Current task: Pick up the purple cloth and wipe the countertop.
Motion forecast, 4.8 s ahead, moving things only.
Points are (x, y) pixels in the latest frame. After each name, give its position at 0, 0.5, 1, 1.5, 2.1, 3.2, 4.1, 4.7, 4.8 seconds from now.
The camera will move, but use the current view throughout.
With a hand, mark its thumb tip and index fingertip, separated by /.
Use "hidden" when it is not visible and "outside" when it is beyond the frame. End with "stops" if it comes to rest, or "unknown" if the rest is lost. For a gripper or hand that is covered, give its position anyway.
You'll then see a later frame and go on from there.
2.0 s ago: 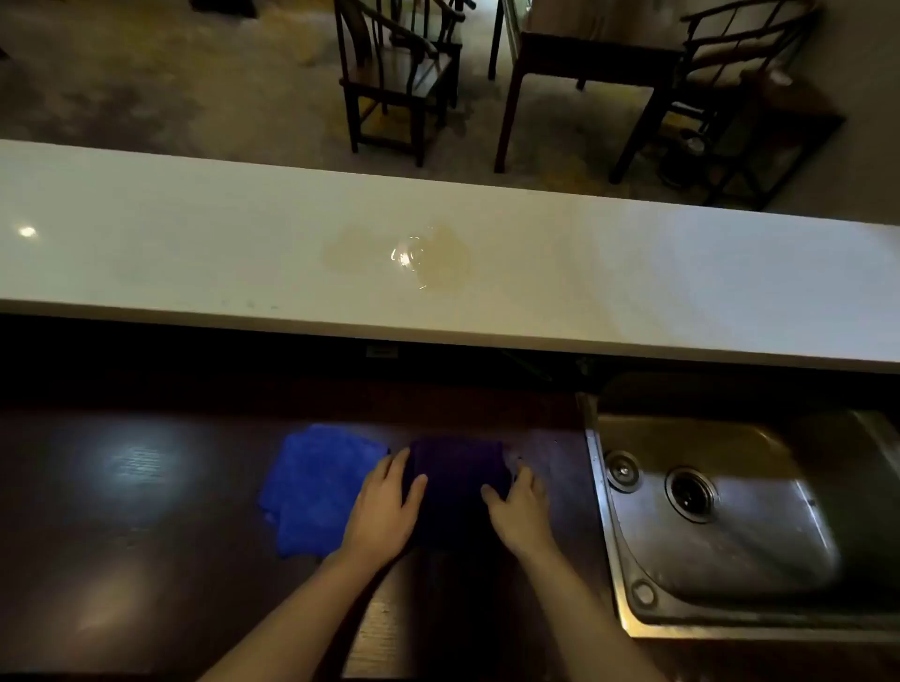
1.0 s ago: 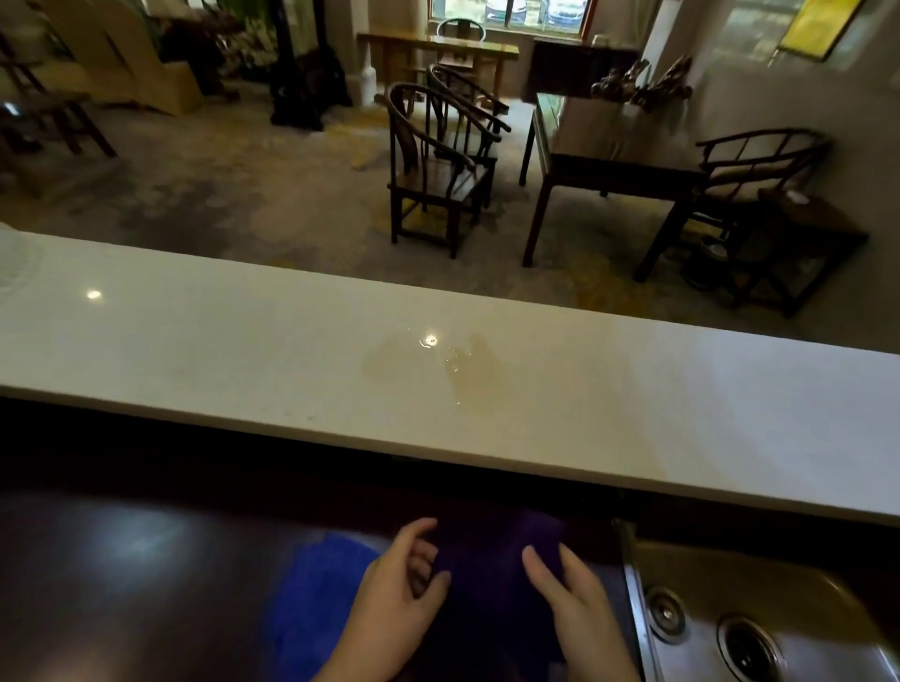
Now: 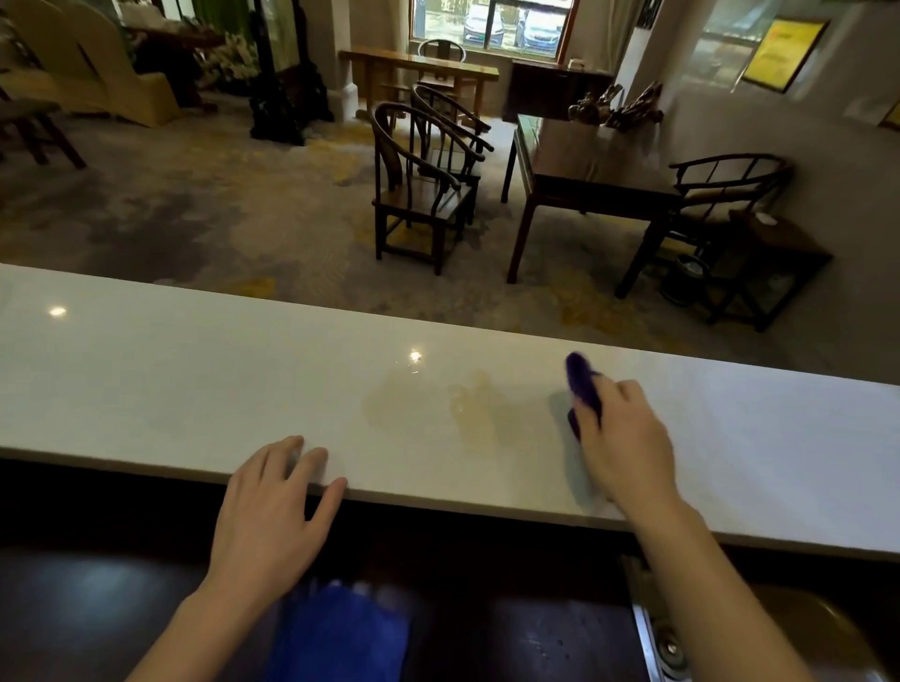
purple cloth: (584, 394) (519, 432) (376, 430) (419, 411) (563, 417) (387, 393) (516, 398) (501, 398) (499, 399)
left hand: (337, 485)/(319, 461) (333, 491)/(317, 464) (318, 509)/(309, 459) (324, 500)/(308, 466) (328, 489)/(311, 471) (323, 490)/(309, 464) (328, 479)/(311, 469) (335, 494)/(327, 449) (371, 469)/(360, 425)
right hand: (578, 399)/(590, 376) (470, 425)/(481, 417) (302, 435)/(327, 404) (365, 405)/(380, 386) (527, 385)/(539, 377) (326, 388)/(334, 384) (472, 381)/(486, 367) (502, 365)/(505, 348) (513, 356)/(507, 342)

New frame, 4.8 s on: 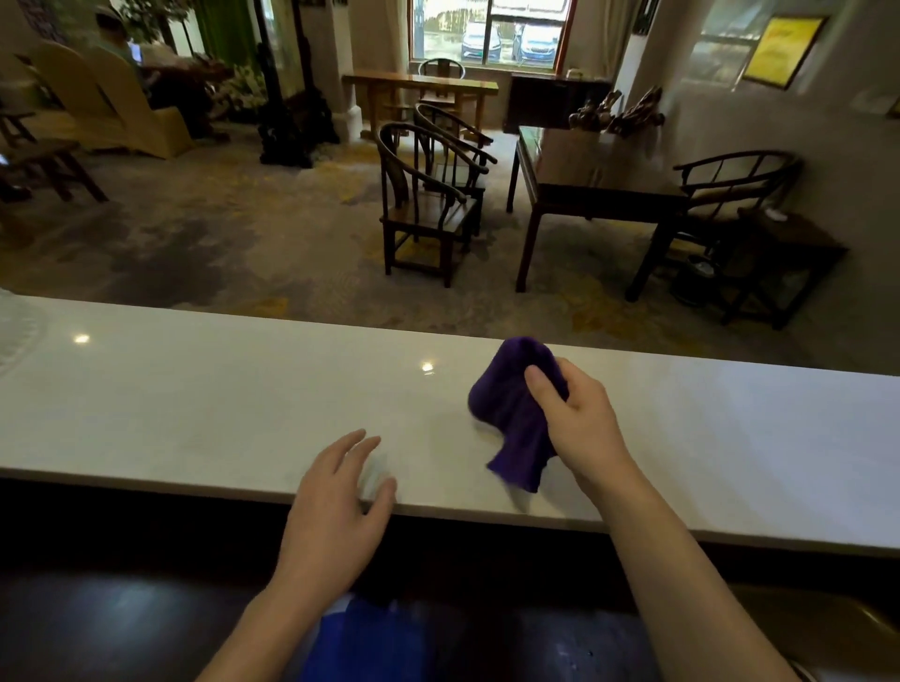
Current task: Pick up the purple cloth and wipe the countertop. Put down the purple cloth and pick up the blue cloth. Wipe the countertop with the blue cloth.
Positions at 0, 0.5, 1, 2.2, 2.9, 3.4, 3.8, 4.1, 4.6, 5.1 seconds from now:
purple cloth: (517, 408) (549, 489) (538, 660) outside stops
blue cloth: (366, 644) (366, 644) (366, 644) outside outside (398, 648) (450, 540) (588, 445) (593, 453) (474, 454)
left hand: (395, 482)/(382, 439) (478, 440)/(500, 424) (493, 577)/(499, 570) (429, 650)/(420, 622) outside/(319, 667) (355, 634)/(343, 600) (389, 531)/(382, 493) (360, 488)/(348, 457) (357, 494)/(343, 475) (356, 492)/(341, 474)
right hand: (529, 365)/(523, 351) (584, 411)/(533, 401) (583, 585)/(570, 572) (541, 668)/(572, 644) outside/(424, 680) (405, 637)/(415, 625) (460, 540)/(441, 522) (588, 429)/(586, 422) (557, 466)/(575, 433) (435, 469)/(447, 433)

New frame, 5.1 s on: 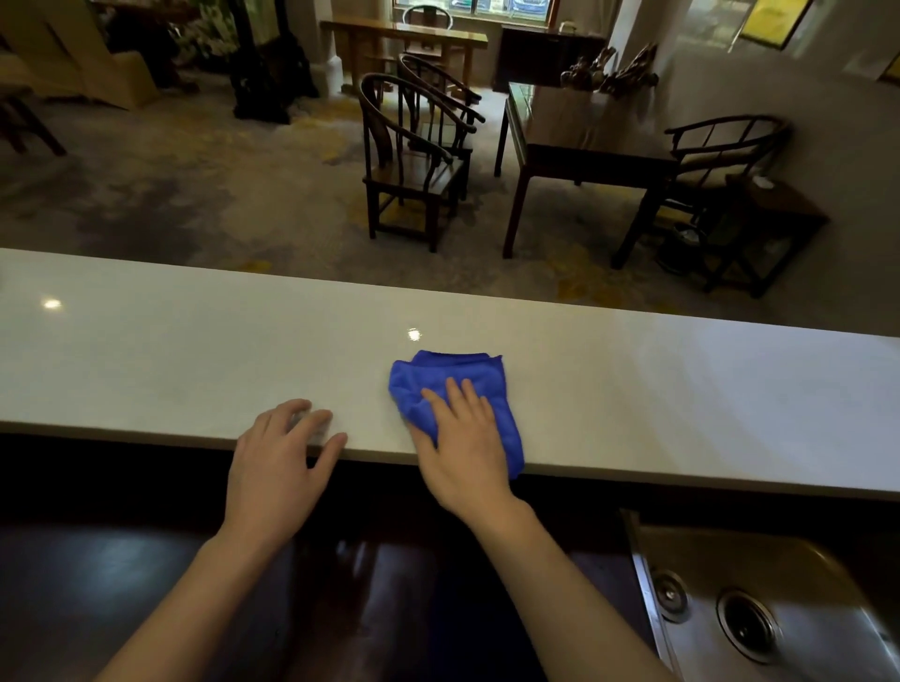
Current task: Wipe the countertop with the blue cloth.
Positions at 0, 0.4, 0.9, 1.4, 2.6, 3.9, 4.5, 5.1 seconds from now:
blue cloth: (456, 408) (368, 418) (362, 368) (434, 332) (452, 329) (571, 365) (396, 422) (408, 486)
left hand: (337, 439)/(322, 423) (316, 462)/(319, 421) (330, 447)/(310, 425) (328, 450)/(312, 427) (327, 447)/(313, 429) (327, 448)/(313, 427) (326, 448)/(313, 425) (361, 441)/(378, 390)
right hand: (415, 417)/(428, 383) (316, 453)/(330, 412) (328, 377)/(333, 348) (405, 330)/(415, 312) (417, 321)/(424, 313) (550, 370)/(555, 350) (367, 445)/(363, 422) (450, 403)/(430, 398)

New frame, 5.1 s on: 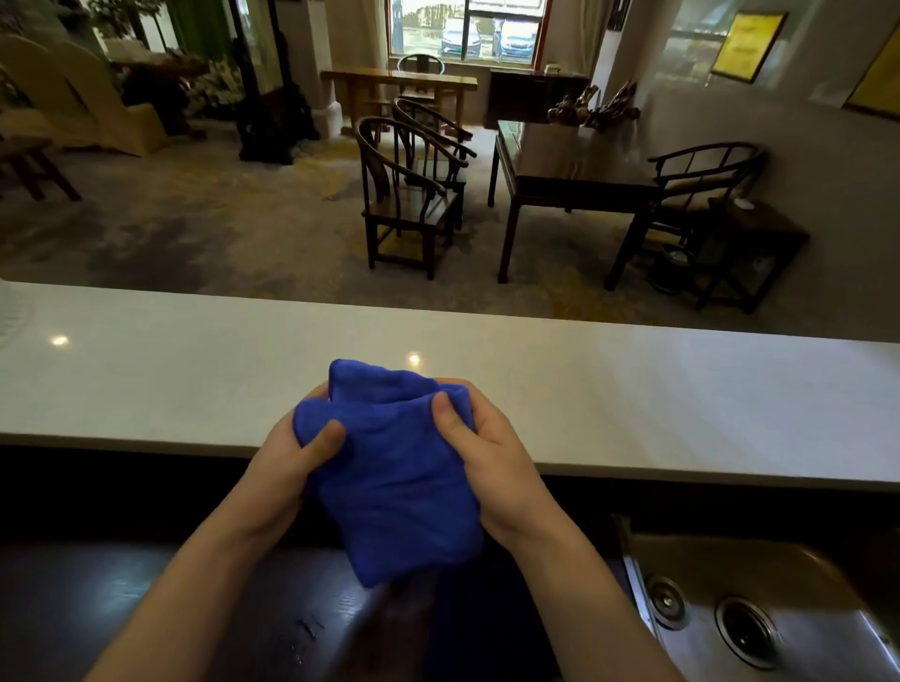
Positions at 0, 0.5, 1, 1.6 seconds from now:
blue cloth: (397, 471) (394, 619) (365, 671) (370, 649)
left hand: (354, 428)/(370, 391) (374, 559)/(372, 564) (339, 615)/(341, 613) (346, 606)/(333, 612)
right hand: (432, 397)/(415, 395) (440, 519)/(443, 543) (408, 602)/(411, 606) (401, 587)/(410, 576)

